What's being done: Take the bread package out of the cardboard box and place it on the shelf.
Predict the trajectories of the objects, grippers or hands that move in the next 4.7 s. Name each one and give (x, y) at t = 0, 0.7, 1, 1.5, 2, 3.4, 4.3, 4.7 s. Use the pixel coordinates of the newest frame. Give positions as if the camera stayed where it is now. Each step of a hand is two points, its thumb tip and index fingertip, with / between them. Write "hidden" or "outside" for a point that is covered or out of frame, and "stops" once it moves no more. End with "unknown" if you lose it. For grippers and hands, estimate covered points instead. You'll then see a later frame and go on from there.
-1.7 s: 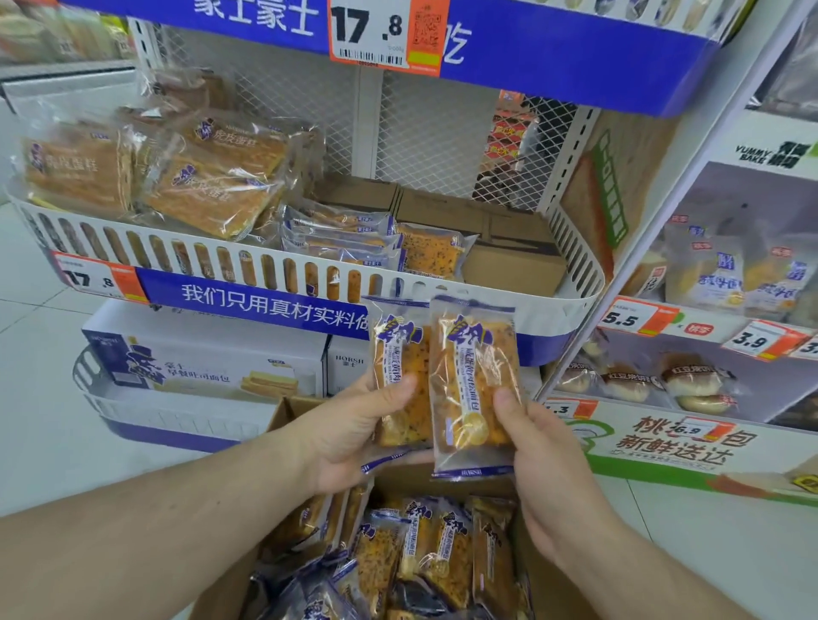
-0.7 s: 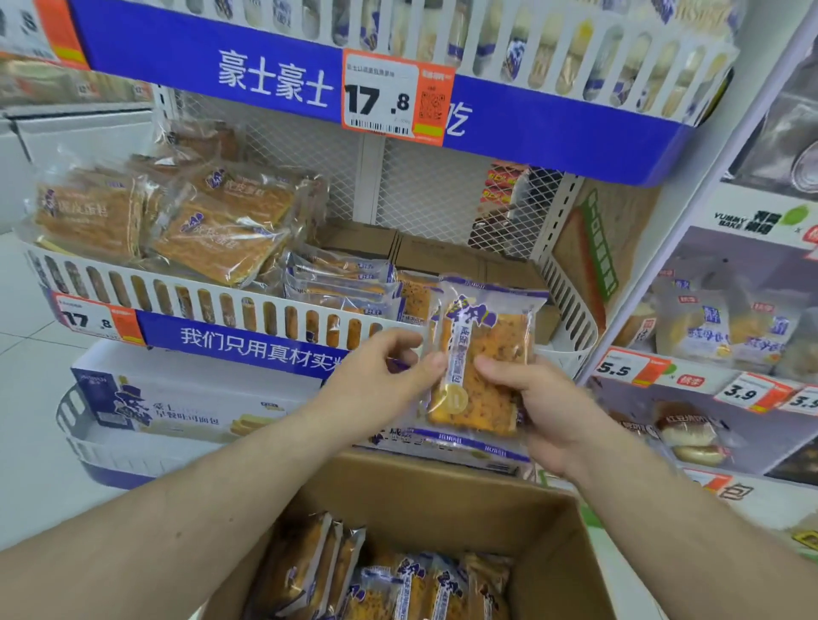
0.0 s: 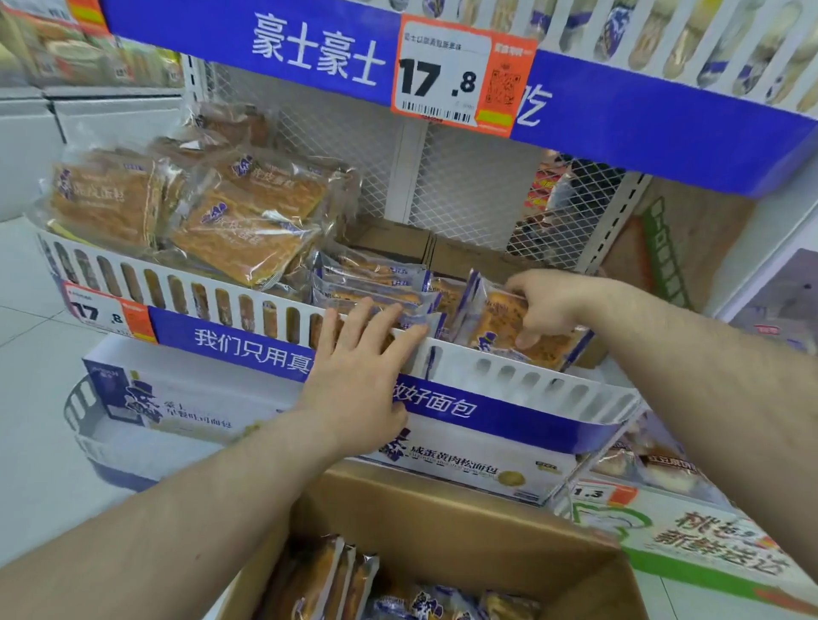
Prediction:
bunch of wrapped bread packs: (518, 330) (476, 324) (476, 324) (482, 333) stops
bunch of wrapped bread packs: hidden hidden hidden hidden outside (509, 548) (490, 517) (563, 285)
left hand: (414, 391)/(427, 307) (419, 391)/(433, 303) (419, 393)/(431, 303) (424, 610)/(440, 567) outside (483, 555)/(490, 482) (501, 510)/(522, 379) (437, 386)/(438, 298)
right hand: (514, 347)/(501, 308) (480, 324)/(514, 292) (477, 321)/(519, 288) (488, 544)/(497, 549) outside/(500, 613) (556, 584)/(566, 496) (477, 569)/(476, 425) (568, 317)/(600, 277)

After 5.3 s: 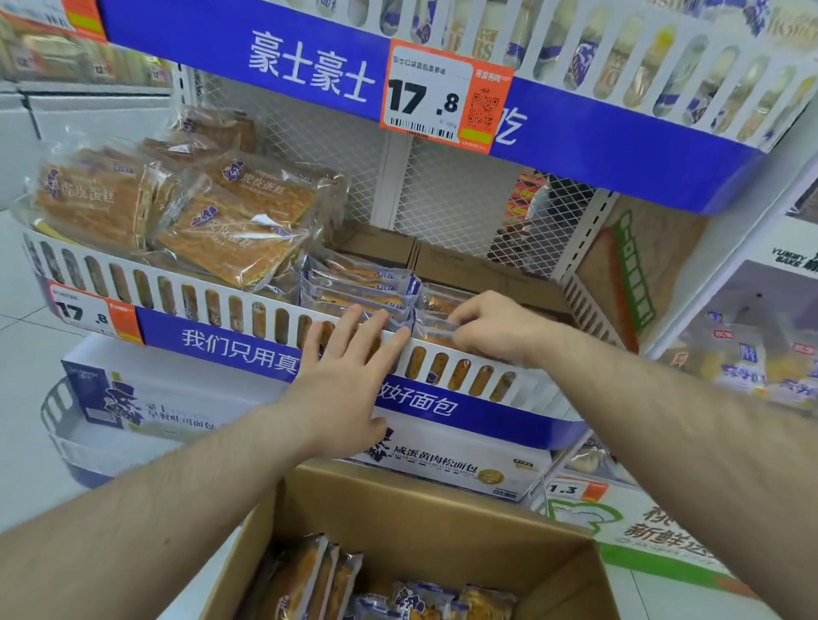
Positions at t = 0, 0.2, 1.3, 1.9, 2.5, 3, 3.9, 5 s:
bunch of wrapped bread packs: hidden hidden outside outside outside outside (618, 319) (539, 337)
left hand: (398, 407)/(409, 312) (397, 405)/(410, 313) (420, 607)/(430, 561) (389, 605)/(393, 579) (386, 619)/(391, 595) (501, 599)/(480, 574) (483, 346)/(477, 290) (443, 396)/(449, 324)
right hand: (451, 346)/(439, 349) (461, 314)/(462, 318) outside outside outside outside/(442, 618) (591, 351)/(593, 309) (548, 361)/(532, 326)

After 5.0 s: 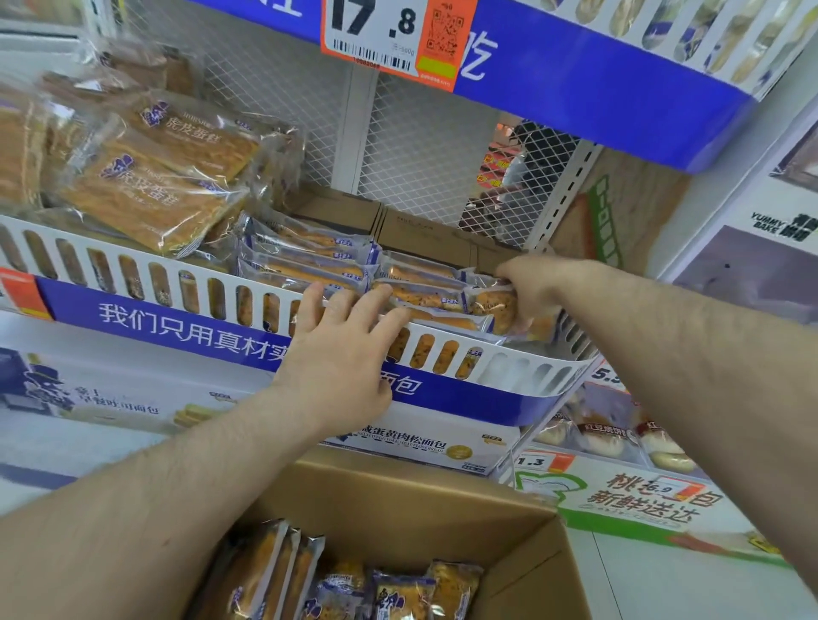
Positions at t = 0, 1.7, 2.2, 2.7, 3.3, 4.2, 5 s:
bunch of wrapped bread packs: (509, 311) (528, 312) stops
bunch of wrapped bread packs: hidden outside outside (438, 539) (454, 562) (521, 307) (520, 333)
left hand: (405, 375)/(411, 296) outside outside (340, 521)/(352, 526) (440, 577)/(437, 491) (404, 392)/(418, 317) (398, 404)/(404, 357)
right hand: (517, 336)/(502, 299) outside outside (536, 575)/(497, 493) (471, 601)/(465, 480) (557, 302)/(540, 285) (541, 358)/(527, 330)

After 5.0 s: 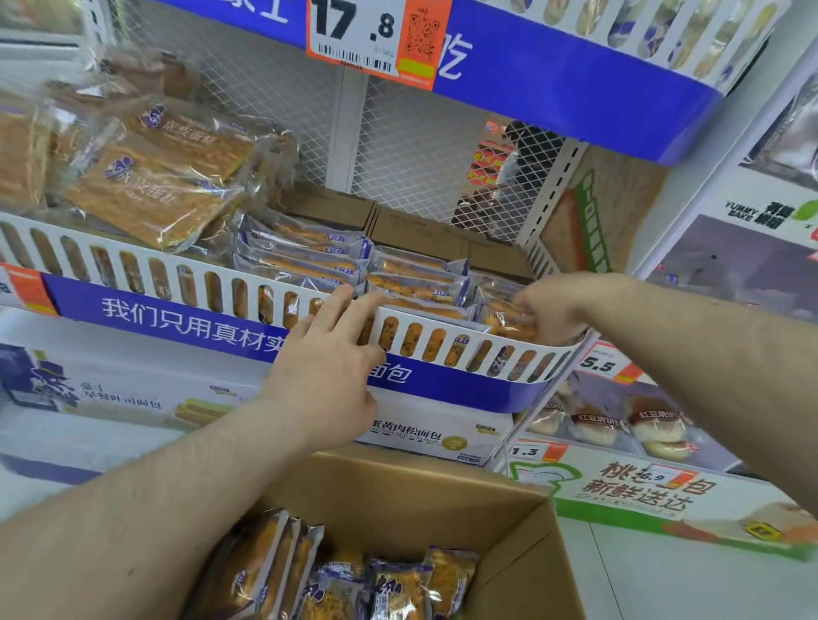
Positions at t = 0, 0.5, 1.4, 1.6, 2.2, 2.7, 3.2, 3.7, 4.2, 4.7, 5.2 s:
wrapped bread pack: (399, 594) (399, 594) outside (425, 518) (520, 285) (507, 320) (528, 326) (509, 329) (518, 336) (513, 342) (506, 349)
left hand: (388, 389)/(395, 345) (391, 526)/(418, 487) (323, 598)/(337, 510) (395, 511)/(396, 482) (392, 376)/(402, 289) (458, 325)/(448, 303) (519, 310)/(500, 279) (495, 318)/(496, 304) (502, 322)/(499, 310) (509, 316)/(502, 320) (489, 318)/(483, 319)
right hand: (529, 346)/(516, 319) (490, 300)/(491, 285) outside/(366, 604) (426, 528)/(417, 498) (539, 295)/(529, 277) (538, 331)/(526, 338) (562, 335)/(559, 328) (525, 333)/(521, 321) (541, 344)/(545, 328) (544, 334)/(535, 323) (546, 339)/(540, 337)

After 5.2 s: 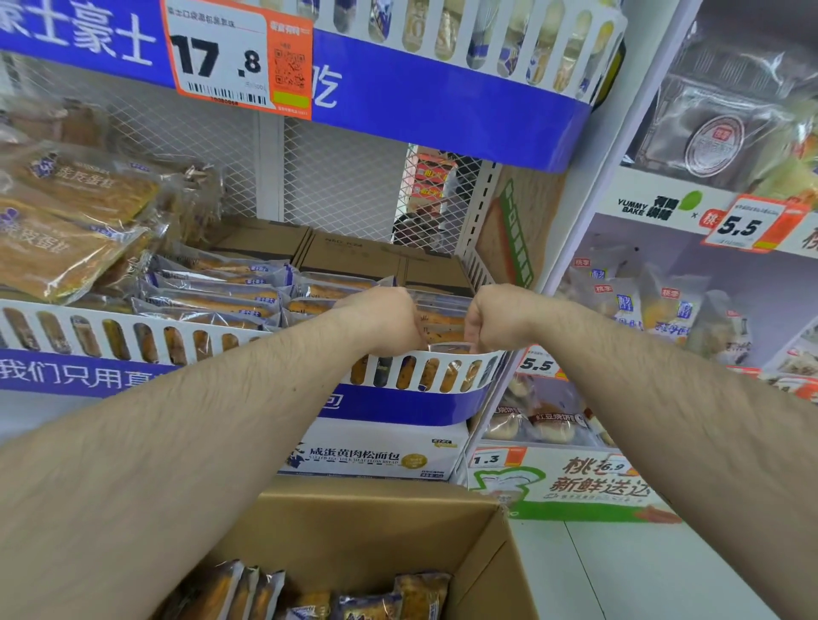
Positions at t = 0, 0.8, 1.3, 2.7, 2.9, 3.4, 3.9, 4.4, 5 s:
stack of wrapped bread packs: (236, 593) (236, 593) outside (343, 568) (326, 526) (297, 421) (292, 458) (281, 394) (280, 195)
left hand: (418, 334)/(415, 335) (214, 596)/(227, 592) (187, 596)/(205, 595) (330, 566)/(299, 498) (300, 517)/(302, 478) (257, 425)/(244, 386) (213, 467)/(243, 372) (239, 359)/(241, 383) (234, 222)/(227, 214)
right hand: (474, 348)/(469, 346) outside outside/(233, 596) outside/(269, 588) (264, 546)/(278, 528) (223, 446)/(301, 414) (240, 498)/(302, 419) (246, 402)/(275, 386) (270, 196)/(273, 202)

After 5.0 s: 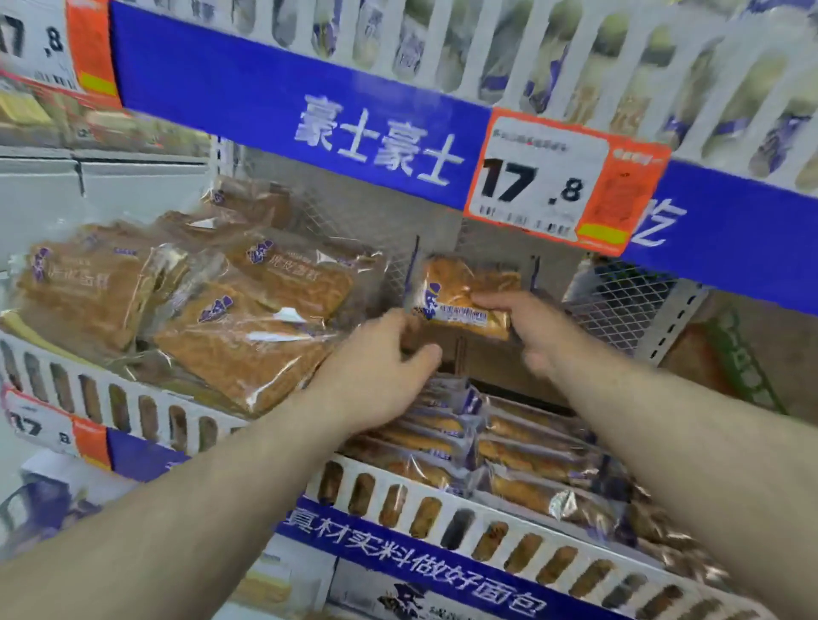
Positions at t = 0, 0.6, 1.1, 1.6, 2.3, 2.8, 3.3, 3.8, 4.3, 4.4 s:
stack of wrapped bread packs: (468, 297) (425, 293) (426, 295) (475, 409) hidden hidden hidden hidden hidden hidden
left hand: (443, 336)/(424, 318) (450, 364)/(437, 361) (444, 357)/(437, 345) (466, 611)/(473, 582) outside outside outside outside outside outside
right hand: (463, 299)/(460, 303) (423, 297)/(442, 301) (438, 316)/(446, 320) (516, 520)/(529, 568) outside outside outside outside outside outside

